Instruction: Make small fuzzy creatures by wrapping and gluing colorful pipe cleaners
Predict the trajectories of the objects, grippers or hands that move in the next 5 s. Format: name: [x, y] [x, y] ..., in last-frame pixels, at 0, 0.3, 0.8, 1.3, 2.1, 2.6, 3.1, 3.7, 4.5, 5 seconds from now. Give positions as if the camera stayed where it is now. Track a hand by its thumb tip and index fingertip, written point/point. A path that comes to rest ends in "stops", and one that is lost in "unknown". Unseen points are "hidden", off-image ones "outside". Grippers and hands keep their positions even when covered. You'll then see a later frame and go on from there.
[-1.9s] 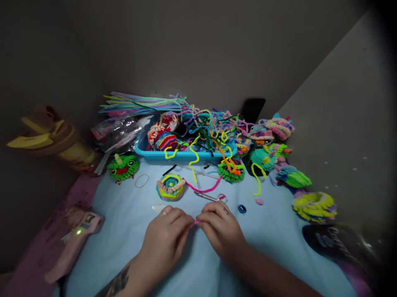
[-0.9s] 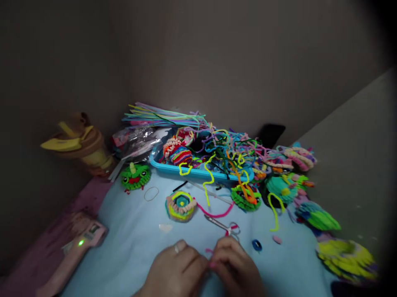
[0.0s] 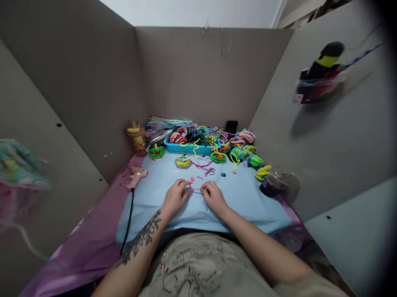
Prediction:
pink pipe cleaner coil: [195, 189] [195, 193] [193, 189] [188, 172] [186, 178] [184, 176] [185, 176] [186, 177] [190, 172] [186, 172]
left hand: [188, 190]/[191, 184] [188, 194]/[191, 192] [187, 191]/[191, 186] [186, 174]/[188, 173] [183, 178]/[185, 178] [183, 177]/[185, 179] [182, 177]/[184, 178] [182, 178]/[185, 178] [189, 174]/[191, 176] [183, 173]/[186, 174]
right hand: [203, 189]/[201, 191] [201, 191]/[199, 192] [201, 190]/[199, 192] [190, 171]/[189, 173] [188, 176]/[187, 178] [185, 172]/[187, 174] [188, 175]/[185, 174] [188, 177]/[187, 177] [191, 170]/[193, 171] [191, 172]/[189, 171]

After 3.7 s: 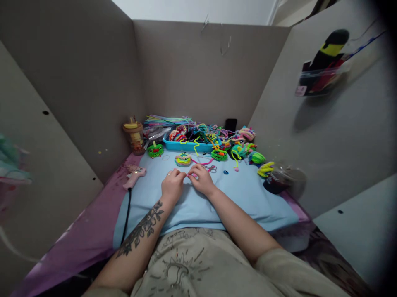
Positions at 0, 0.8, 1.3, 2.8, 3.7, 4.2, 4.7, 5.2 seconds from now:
pink pipe cleaner coil: [187, 175] [192, 170] [187, 170] [188, 170] [189, 167] [189, 177] [190, 172] [191, 172]
left hand: [183, 177]/[186, 177] [191, 172]/[192, 174] [183, 171]/[186, 173] [186, 171]/[188, 172] [187, 171]/[188, 170] [185, 174]/[187, 175] [186, 170]/[188, 171] [186, 170]/[188, 172]
right hand: [189, 175]/[187, 175] [192, 168]/[194, 169] [192, 170]/[190, 169] [191, 171]/[190, 172] [195, 165]/[194, 167] [211, 162]/[210, 165] [209, 169]/[207, 169] [206, 167]/[203, 166]

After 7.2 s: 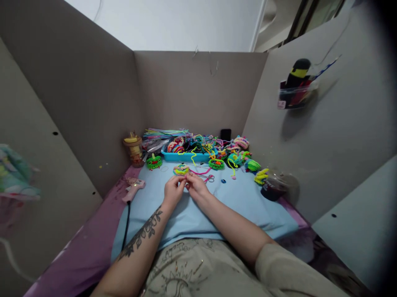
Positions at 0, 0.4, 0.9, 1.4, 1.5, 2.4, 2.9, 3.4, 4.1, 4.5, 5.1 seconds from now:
left hand: [185, 180]/[187, 180] [184, 181]/[186, 180] [188, 182]/[189, 181] [183, 180]/[183, 180] [184, 182]/[183, 182] [184, 187]/[184, 189] [184, 185]/[185, 187] [188, 183]/[188, 184] [186, 180]/[186, 183] [185, 184]/[185, 187] [185, 184]/[185, 187]
right hand: [185, 174]/[187, 176] [187, 178]/[185, 178] [189, 176]/[190, 179] [210, 163]/[206, 167] [216, 163]/[213, 166] [213, 177]/[210, 178] [195, 183]/[192, 179] [192, 180]/[192, 183] [197, 170]/[196, 168] [209, 173]/[208, 175] [209, 176]/[206, 177]

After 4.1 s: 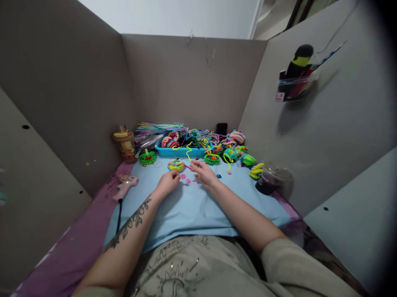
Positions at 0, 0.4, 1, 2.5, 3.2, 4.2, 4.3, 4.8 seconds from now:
small metal scissors: [202, 173] [202, 173] [202, 173] [201, 171] [198, 172] [181, 185] stops
short folded magenta pipe cleaner: [203, 176] [203, 176] [203, 176] [203, 175] [200, 187] hidden hidden hidden
left hand: [180, 177]/[181, 180] [180, 181]/[179, 184] [180, 181]/[179, 184] [174, 174]/[175, 178] [172, 172]/[173, 177] [175, 174]/[176, 176] stops
right hand: [192, 167]/[191, 165] [204, 170]/[203, 171] [204, 173]/[202, 173] [208, 176]/[207, 177] [196, 177]/[202, 180] [182, 188]/[185, 198] stops

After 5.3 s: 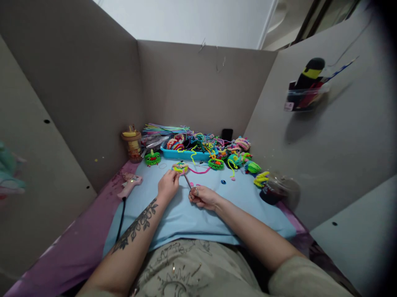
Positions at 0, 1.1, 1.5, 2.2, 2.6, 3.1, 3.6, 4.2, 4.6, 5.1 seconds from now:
pink pipe cleaner coil: [182, 173] [183, 174] [182, 174] [184, 173] [186, 173] [184, 173] [183, 190] [184, 189] [185, 179] [185, 178]
small metal scissors: [190, 186] [189, 186] [189, 186] [189, 188] [190, 187] [190, 188] [198, 179] [212, 177] stops
left hand: [178, 175]/[179, 178] [183, 177]/[185, 179] [183, 177]/[184, 181] [182, 177]/[183, 181] [183, 179]/[185, 180] [179, 176]/[182, 177] [166, 175]/[167, 165] [185, 189]/[184, 189] [185, 176]/[182, 179] [187, 180]/[185, 181]
right hand: [190, 192]/[193, 197] [186, 197]/[189, 198] [187, 195]/[191, 199] [186, 195]/[190, 200] [189, 200]/[190, 198] [186, 196]/[193, 197] [195, 187]/[192, 189] [220, 179]/[217, 179] [191, 179]/[189, 175] [186, 178]/[187, 180]

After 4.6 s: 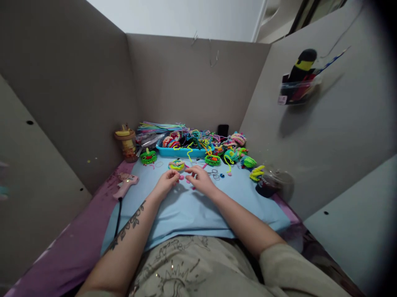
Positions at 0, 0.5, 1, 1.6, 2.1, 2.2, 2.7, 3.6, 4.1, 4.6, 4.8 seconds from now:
pink pipe cleaner coil: [181, 177] [182, 176] [182, 176] [182, 176] [182, 178] [182, 177] [182, 176] [181, 181] [176, 178] [169, 179] [167, 180]
left hand: [181, 174]/[179, 178] [184, 178]/[182, 179] [183, 178]/[182, 180] [182, 179]/[183, 179] [183, 179]/[183, 182] [182, 179]/[182, 181] [183, 177]/[182, 181] [183, 182]/[181, 187] [177, 178]/[175, 182] [163, 177]/[167, 178] [164, 182]/[171, 181]
right hand: [187, 177]/[185, 173] [182, 176]/[184, 178] [183, 178]/[183, 179] [185, 179]/[183, 179] [185, 179]/[183, 180] [185, 177]/[184, 178] [183, 178]/[182, 176] [182, 182]/[182, 182] [192, 175]/[190, 170] [190, 177]/[189, 177] [190, 178]/[188, 178]

